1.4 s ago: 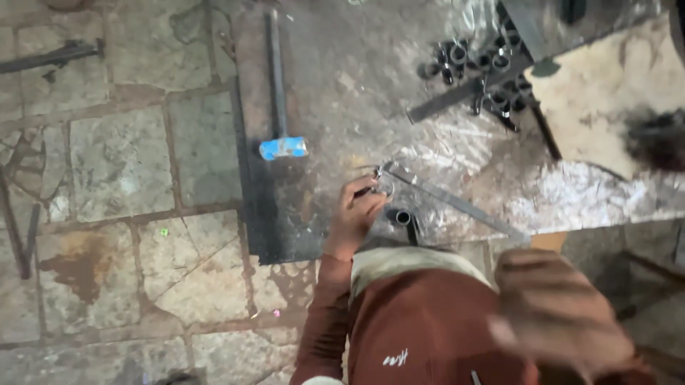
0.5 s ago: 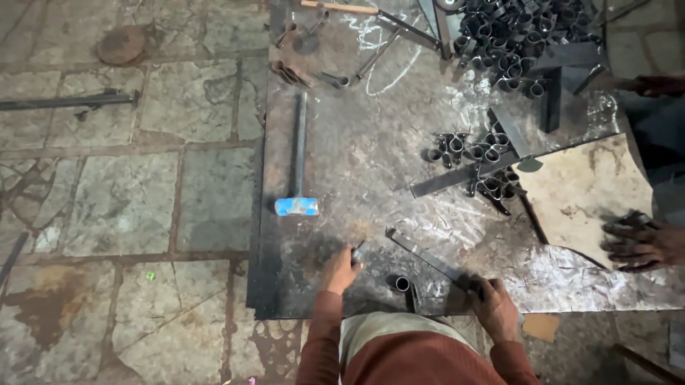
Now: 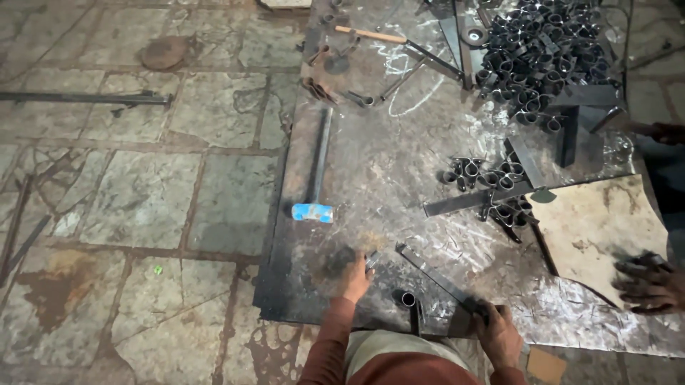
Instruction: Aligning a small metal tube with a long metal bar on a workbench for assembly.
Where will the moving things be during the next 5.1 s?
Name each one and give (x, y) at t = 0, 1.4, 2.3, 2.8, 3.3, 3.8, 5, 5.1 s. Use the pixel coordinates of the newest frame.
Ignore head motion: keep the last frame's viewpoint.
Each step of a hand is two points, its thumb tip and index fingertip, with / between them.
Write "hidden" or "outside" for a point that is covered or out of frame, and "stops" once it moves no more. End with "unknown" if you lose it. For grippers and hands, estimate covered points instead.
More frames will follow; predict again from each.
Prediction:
small looped metal clamp: (369, 258) (362, 244) (363, 232) (377, 241) (330, 147) (288, 42) outside outside
left hand: (373, 271)/(361, 252) (254, 353)/(249, 362) (163, 302)/(171, 291) (143, 268)/(151, 262) (158, 167)/(163, 173) (184, 80)/(189, 77) outside outside
right hand: (476, 315)/(483, 304) (375, 266)/(393, 244) (358, 236)/(364, 225) (372, 241)/(376, 242) (329, 146)/(334, 141) (289, 43)/(292, 37) outside outside

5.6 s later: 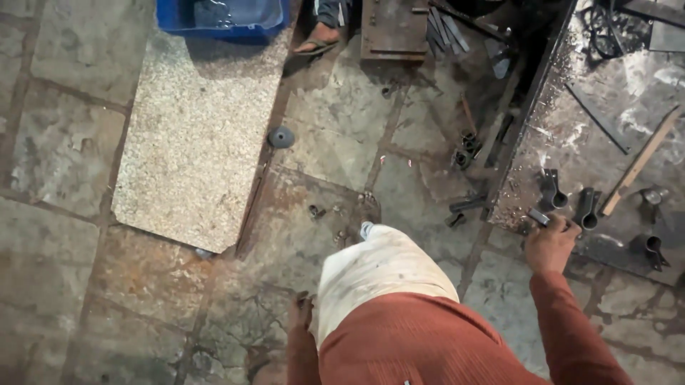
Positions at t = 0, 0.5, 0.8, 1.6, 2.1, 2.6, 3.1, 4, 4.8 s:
small looped metal clamp: (542, 218) (544, 217) (542, 217) (494, 174) (439, 150) (434, 127) (412, 76) (339, 105) (343, 105)
bunch of metal pipe clamps: (467, 151) (467, 151) (467, 151) (467, 151) (467, 151) (467, 151) (467, 151) (460, 142) (422, 114)
left hand: (308, 294)/(306, 288) (299, 249)/(296, 244) (304, 236)/(303, 229) (267, 138)/(267, 134) (283, 118)/(285, 114) (338, 76)/(348, 71) (413, 74)/(416, 74) (336, 108)/(335, 104) (388, 100)/(390, 103)
right hand: (534, 225)/(550, 215) (539, 223)/(553, 215) (542, 227)/(551, 218) (485, 166)/(493, 171) (433, 145)/(445, 152) (440, 125)/(439, 129) (414, 82)/(421, 76) (447, 141)/(462, 139) (418, 115)/(423, 109)

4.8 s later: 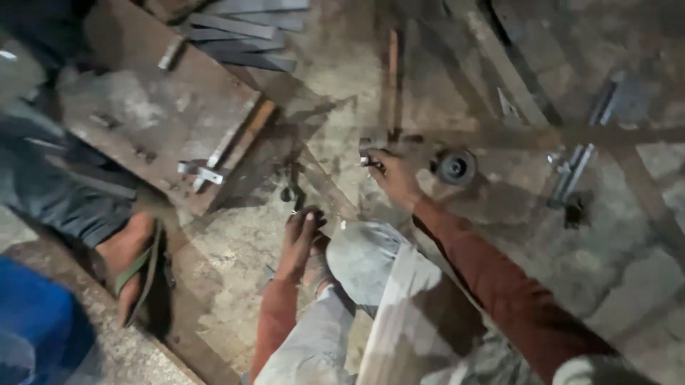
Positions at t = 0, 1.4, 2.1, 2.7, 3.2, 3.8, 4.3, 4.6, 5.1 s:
bunch of metal pipe clamps: (371, 156) (274, 277) (262, 257) (239, 270) (247, 270) (256, 269) (245, 268) (241, 290) (246, 324)
dark flanged pipe clamp: hidden (288, 210) (277, 214) (260, 219) (260, 230) (230, 279) (250, 255) (262, 237) (274, 304)
left hand: (310, 219)/(317, 212) (259, 300)/(262, 282) (248, 280)/(247, 254) (230, 298)/(218, 259) (244, 295)/(224, 262) (261, 283)/(245, 269) (245, 274)/(230, 267) (248, 305)/(237, 297) (247, 379)/(238, 368)
right hand: (373, 171)/(367, 154) (303, 226)/(280, 202) (286, 215)/(274, 202) (270, 210)/(255, 208) (264, 232)/(253, 214) (246, 290)/(221, 277) (255, 272)/(240, 245) (261, 254)/(250, 227) (264, 331)/(260, 307)

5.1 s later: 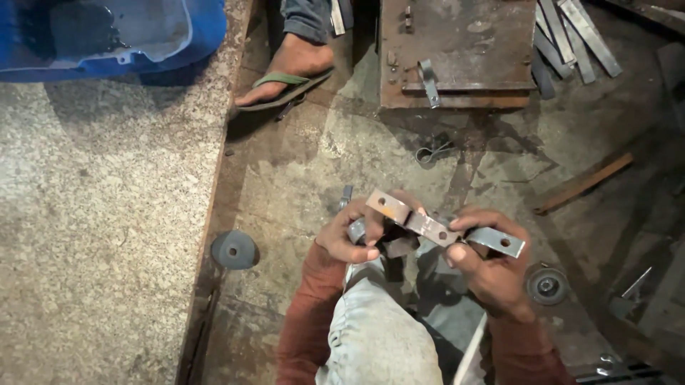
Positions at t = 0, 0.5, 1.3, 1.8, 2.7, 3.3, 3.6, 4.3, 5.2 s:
bunch of metal pipe clamps: (394, 219) (397, 225) (385, 208) (394, 190) (395, 113) (239, 87) (301, 104) (398, 73) (337, 142)
dark flanged pipe clamp: (487, 242) (488, 246) (436, 185) (437, 169) hidden hidden hidden hidden hidden
left hand: (372, 259)/(368, 242) (373, 260)/(368, 247) (383, 201)/(403, 180) (391, 170)/(399, 168) (393, 82)/(401, 90) (230, 65)/(239, 71) (298, 87)/(300, 94) (398, 72)/(396, 75) (350, 139)/(346, 137)
right hand: (451, 248)/(456, 228) (456, 254)/(453, 228) (452, 165)/(443, 159) (432, 166)/(446, 141) (402, 175)/(421, 147) (395, 169)/(404, 149) (374, 177)/(378, 161) (561, 74)/(560, 63) (435, 107)/(438, 112)

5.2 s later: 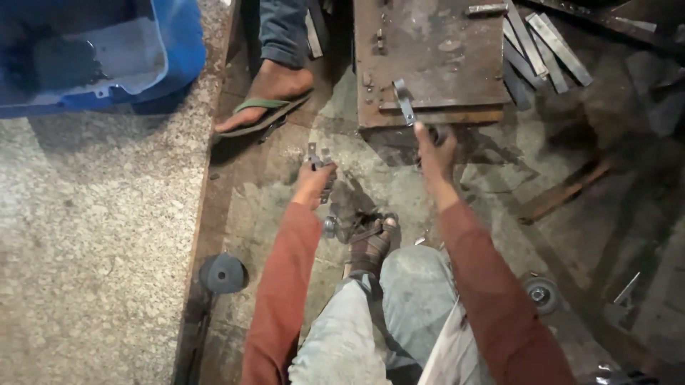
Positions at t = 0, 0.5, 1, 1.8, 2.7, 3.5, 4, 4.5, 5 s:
bunch of metal pipe clamps: (319, 169) (326, 152) (326, 151) (324, 157) (340, 176) stops
dark flanged pipe clamp: hidden hidden hidden hidden (310, 114) (368, 25) (372, 29) (355, 100) (334, 120)
shiny bent steel strip clamp: (405, 103) (425, 145) (453, 198) (440, 196) (377, 206) (364, 201) (366, 200) (365, 211) (373, 204)
left hand: (334, 164)/(330, 162) (339, 153)/(335, 148) (343, 155)/(338, 155) (345, 163)/(330, 158) (307, 104)/(308, 104) outside/(368, 12) (359, 15)/(373, 17) (361, 78)/(364, 87) (345, 99)/(343, 107)
right hand: (419, 130)/(423, 134) (414, 147)/(421, 146) (450, 209)/(457, 195) (433, 200)/(446, 184) (376, 217)/(379, 191) (363, 205)/(364, 187) (367, 208)/(368, 190) (363, 212)/(364, 196) (369, 206)/(372, 187)

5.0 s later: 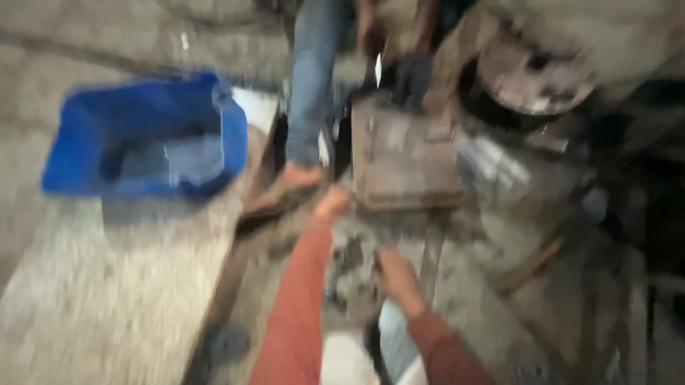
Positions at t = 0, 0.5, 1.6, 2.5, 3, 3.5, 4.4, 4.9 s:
small looped metal clamp: (331, 293) (331, 293) (322, 290) (331, 305) (281, 264) (311, 237) hidden hidden
dark flanged pipe clamp: (345, 199) (328, 219) (333, 201) (333, 201) (333, 201) (333, 201) hidden hidden
shiny bent steel strip clamp: (378, 262) (388, 259) (368, 350) outside outside outside outside hidden
left hand: (354, 184)/(352, 191) (331, 223)/(335, 220) (322, 287)/(322, 288) (316, 366)/(298, 344) (292, 258)/(282, 255) (313, 234)/(310, 238) unknown
right hand: (374, 264)/(376, 247) (385, 264)/(389, 251) (366, 357)/(373, 334) outside outside outside outside unknown

